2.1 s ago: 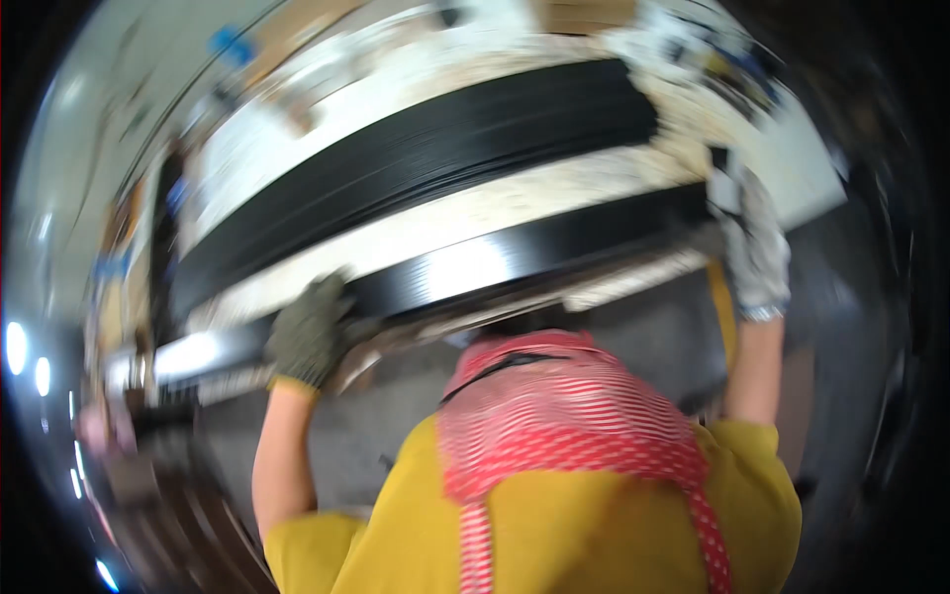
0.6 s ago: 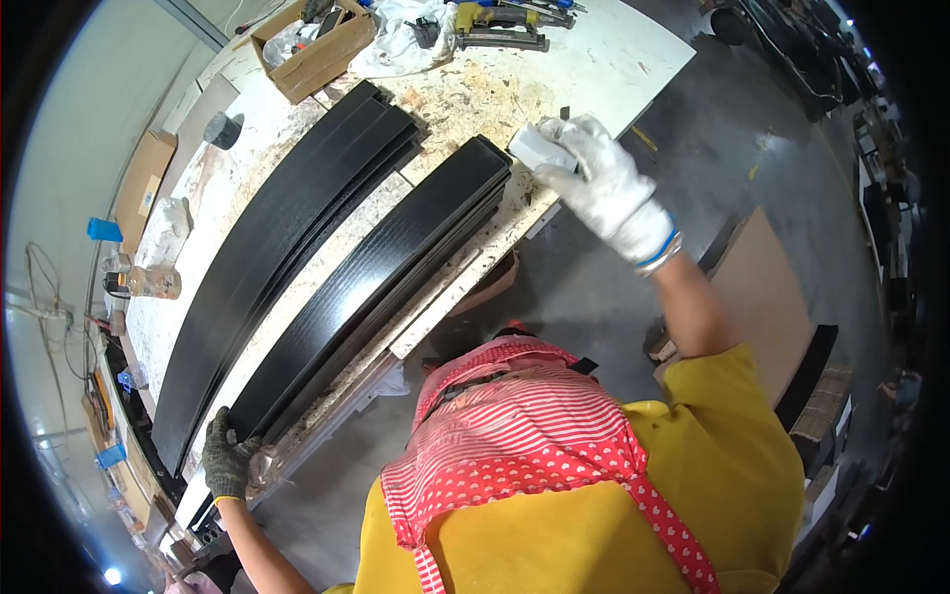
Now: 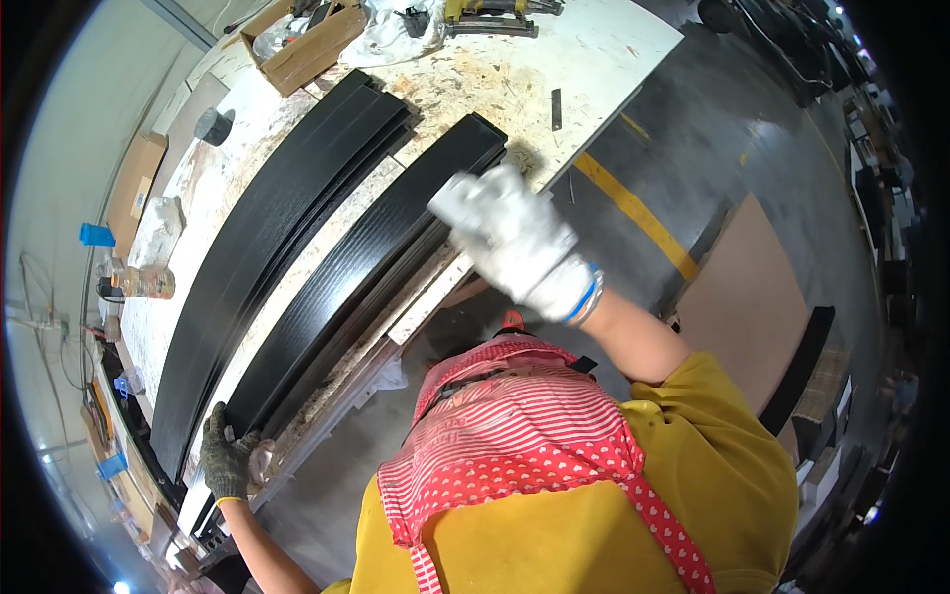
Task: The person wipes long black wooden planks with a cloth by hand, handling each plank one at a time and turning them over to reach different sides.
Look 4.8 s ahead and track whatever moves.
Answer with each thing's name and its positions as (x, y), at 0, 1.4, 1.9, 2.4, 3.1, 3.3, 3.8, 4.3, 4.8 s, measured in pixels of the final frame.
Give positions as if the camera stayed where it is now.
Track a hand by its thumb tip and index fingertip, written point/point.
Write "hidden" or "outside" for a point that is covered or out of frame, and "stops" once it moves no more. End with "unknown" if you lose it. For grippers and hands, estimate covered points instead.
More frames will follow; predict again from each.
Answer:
small white block with black tip: (451, 199) (317, 352) (565, 164) (579, 89) (474, 20) (441, 7) (417, 15) (429, 12) (426, 17)
crumpled stained white cloth: (263, 460) (276, 450) (192, 415) (278, 195) (266, 172) stops
left hand: (252, 440)/(220, 405) (262, 422)/(225, 392) (151, 385)/(148, 364) (264, 196)/(254, 164) (403, 22)/(387, 27) (388, 17)/(381, 24) (374, 15)/(379, 25) (374, 20)/(380, 26) (393, 25)/(402, 27)
right hand: (468, 229)/(465, 191) (333, 367)/(327, 354) (568, 196)/(568, 161) (593, 91)/(579, 89) (481, 15)/(483, 24) (445, 8)/(453, 4) (420, 18)/(428, 11) (445, 17)/(430, 3) (444, 28)/(434, 15)

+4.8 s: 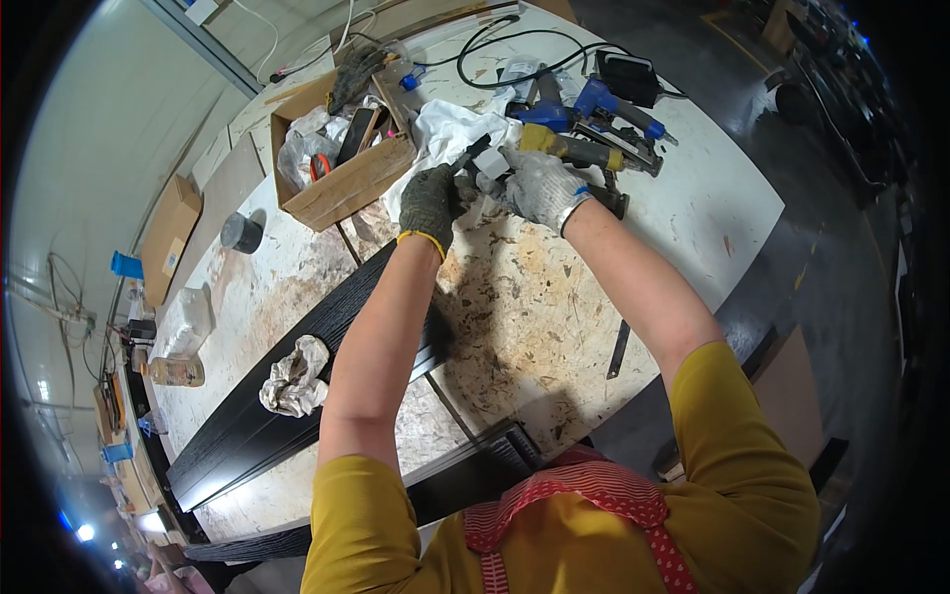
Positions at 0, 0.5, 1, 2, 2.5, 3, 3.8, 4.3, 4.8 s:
small white block with black tip: (490, 160) (495, 163) (477, 135) (656, 271) (608, 435) (547, 466) (340, 543) (304, 552) (282, 545)
crumpled stained white cloth: (295, 377) (295, 377) (295, 377) (295, 377) (260, 420) (203, 514) (201, 519) (206, 521) (188, 526)
left hand: (447, 163)/(458, 169) (435, 160)/(441, 171) (452, 163)/(451, 161) (318, 309)/(311, 286) (281, 393)/(277, 380) (196, 510)/(190, 500) (197, 517)/(194, 511) (201, 519)/(197, 513) (185, 523)/(180, 516)
right hand: (510, 184)/(500, 155) (520, 183)/(503, 155) (493, 160)/(493, 143) (669, 269)/(644, 279) (637, 451)/(614, 428) (553, 487)/(573, 453) (353, 550)/(347, 542) (316, 561)/(310, 551) (291, 555)/(290, 545)

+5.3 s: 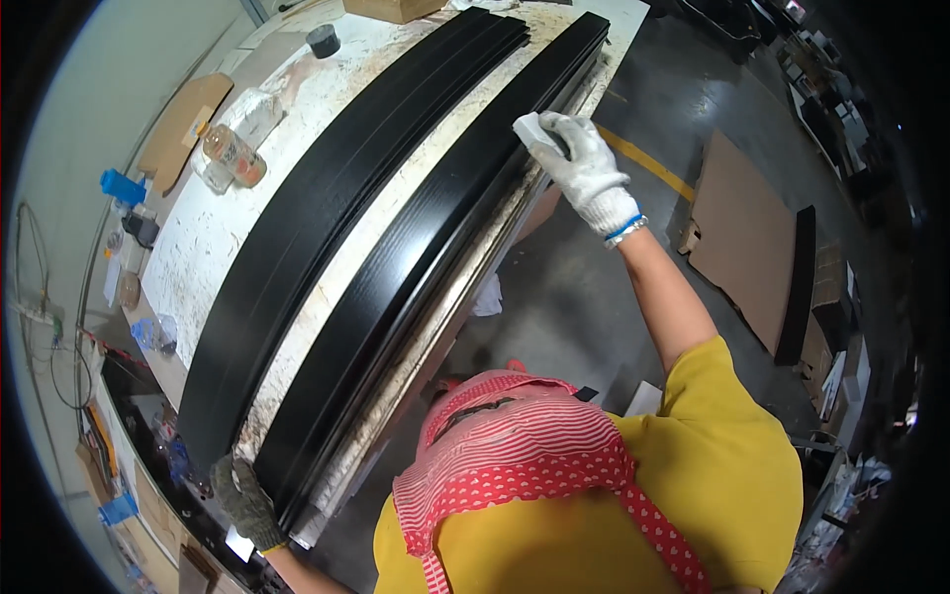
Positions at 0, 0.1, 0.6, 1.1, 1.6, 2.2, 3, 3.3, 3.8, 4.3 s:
small white block with black tip: (533, 134) (512, 146) (442, 232) (333, 392) (288, 468) (259, 550) (222, 540) (224, 538) (211, 525) (244, 464)
crumpled stained white cloth: (240, 454) (242, 451) (242, 451) (240, 514) (242, 559) (245, 550) (307, 581) (306, 565) (310, 563) (289, 572)
left hand: (238, 465)/(231, 462) (236, 462)/(229, 458) (235, 458)/(230, 453) (189, 530)/(181, 523) (241, 555)/(213, 531) (247, 541)/(230, 520) (309, 581)/(291, 557) (305, 563)/(287, 543) (311, 565)/(298, 544) (293, 571)/(281, 552)
right hand: (536, 150)/(544, 125) (512, 171)/(518, 140) (447, 255)/(440, 233) (353, 407)/(335, 388) (312, 481)/(289, 469) (284, 558)/(258, 548) (227, 544)/(218, 528) (230, 536)/(230, 539) (215, 532)/(211, 519) (246, 474)/(251, 456)

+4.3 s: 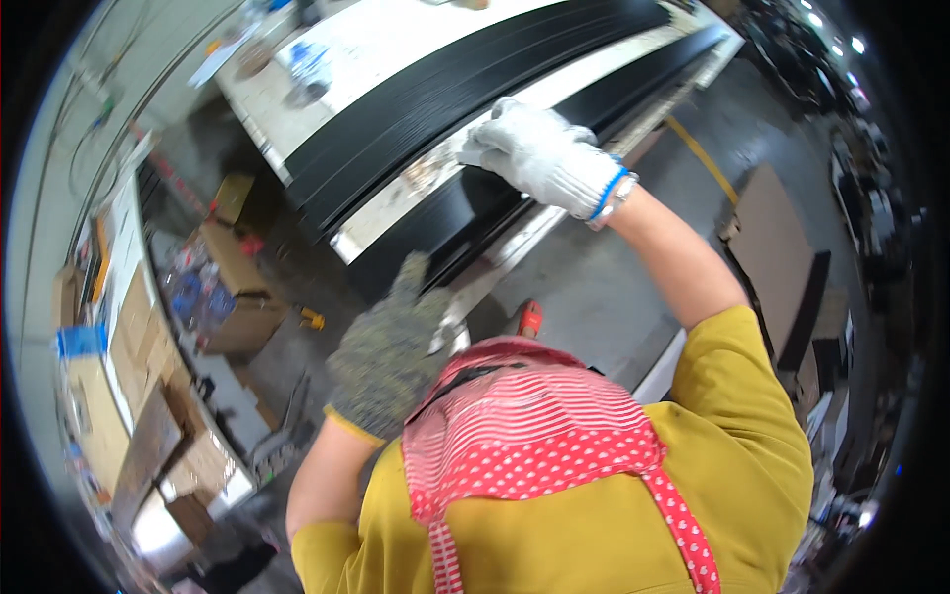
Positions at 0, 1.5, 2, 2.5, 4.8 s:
small white block with black tip: (475, 150) (684, 42) (712, 34) (723, 33) (711, 18)
crumpled stained white cloth: (447, 330) (692, 80) (699, 68) (704, 71) (696, 41)
long black wooden plank: (582, 114) (582, 114) (582, 114) (582, 114) (623, 75)
left hand: (454, 329)/(447, 294) (691, 72)/(684, 64) (698, 61)/(689, 55) (698, 62)/(692, 59) (701, 48)/(690, 31)
right hand: (482, 155)/(487, 148) (687, 46)/(687, 47) (712, 35)/(712, 36) (724, 34)/(725, 34) (719, 30)/(713, 12)

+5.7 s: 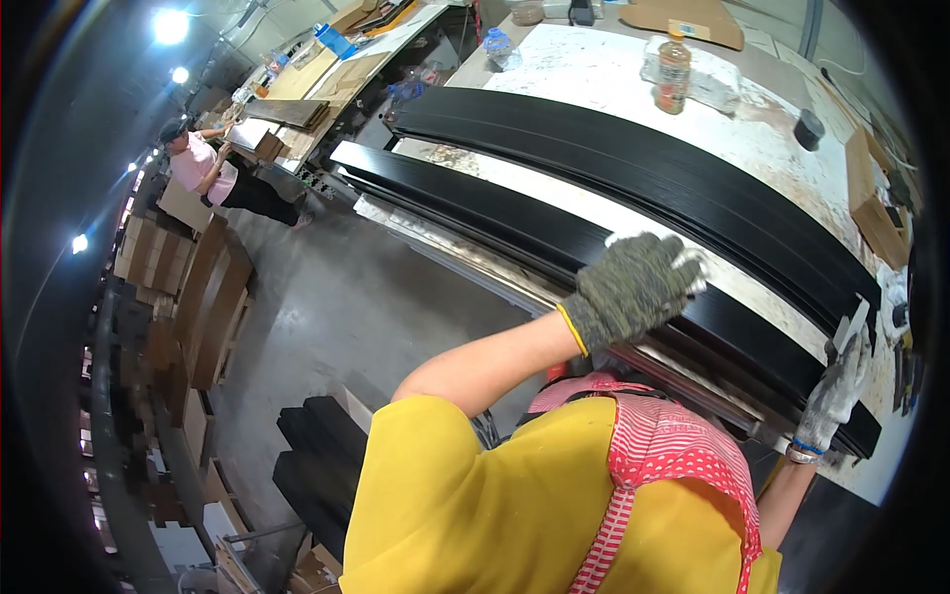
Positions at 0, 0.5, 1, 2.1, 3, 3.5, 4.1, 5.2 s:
small white block with black tip: (851, 327) (870, 361) (864, 367) (885, 416) (791, 542) (856, 483) (865, 397) (858, 460)
crumpled stained white cloth: (668, 258) (344, 150) (350, 140) (774, 324) (873, 397) (740, 188) (683, 229) (659, 212)
left hand: (680, 303)/(688, 262) (348, 159)/(343, 154) (338, 144)/(342, 138) (773, 329)/(780, 312) (879, 392)/(881, 376) (751, 183)/(755, 178) (682, 247)/(687, 211) (661, 213)/(680, 183)
right hand: (846, 356)/(859, 331) (851, 394)/(867, 369) (855, 396)/(871, 375) (880, 440)/(887, 422) (784, 547)/(788, 543) (854, 506)/(860, 481) (853, 415)/(872, 399) (851, 481)/(860, 465)

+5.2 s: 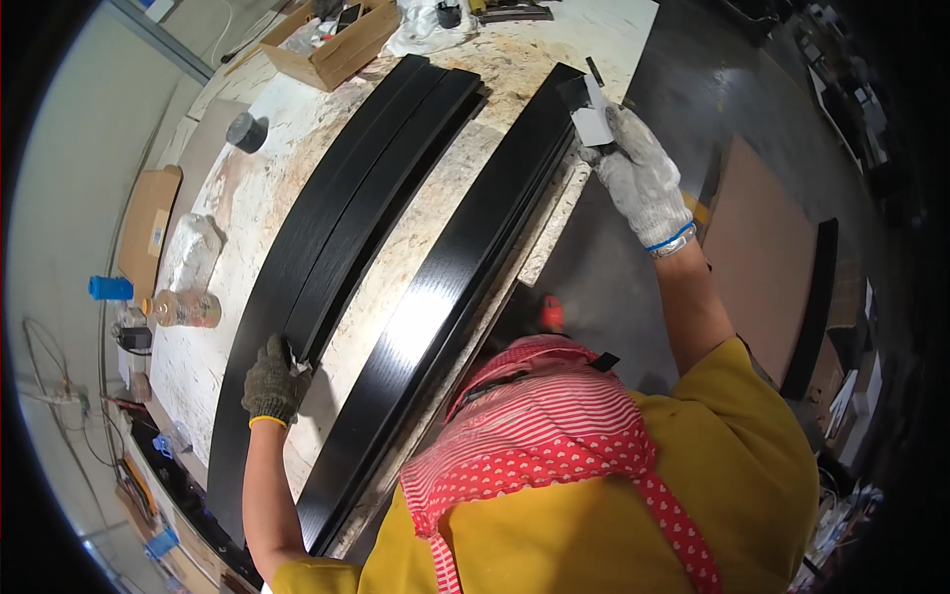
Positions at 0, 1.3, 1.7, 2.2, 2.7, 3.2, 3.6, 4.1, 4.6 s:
small white block with black tip: (589, 114) (513, 76) (452, 113) (590, 62) (557, 38) (601, 52) (585, 56) (564, 91) (531, 147)
crumpled stained white cloth: (301, 371) (322, 447) (347, 485) (374, 393) (370, 414) (371, 420) (370, 416) (370, 412) (375, 403)
shorter black wooden plank: (374, 193) (428, 214) (428, 237) (438, 192) stops
left hand: (302, 372)/(275, 341) (372, 387)/(350, 379) (311, 458)/(278, 424) (393, 397)/(349, 367) (390, 419)/(338, 377) (387, 423)/(337, 380) (385, 422)/(338, 378) (388, 417)/(340, 371) (396, 409)/(347, 364)
right hand: (615, 126)/(597, 107) (508, 81)/(482, 71) (464, 108)/(454, 100) (611, 62)/(588, 53) (573, 41)/(558, 27) (614, 57)/(597, 43) (591, 77)/(591, 57) (574, 115)/(583, 96) (543, 174)/(546, 151)

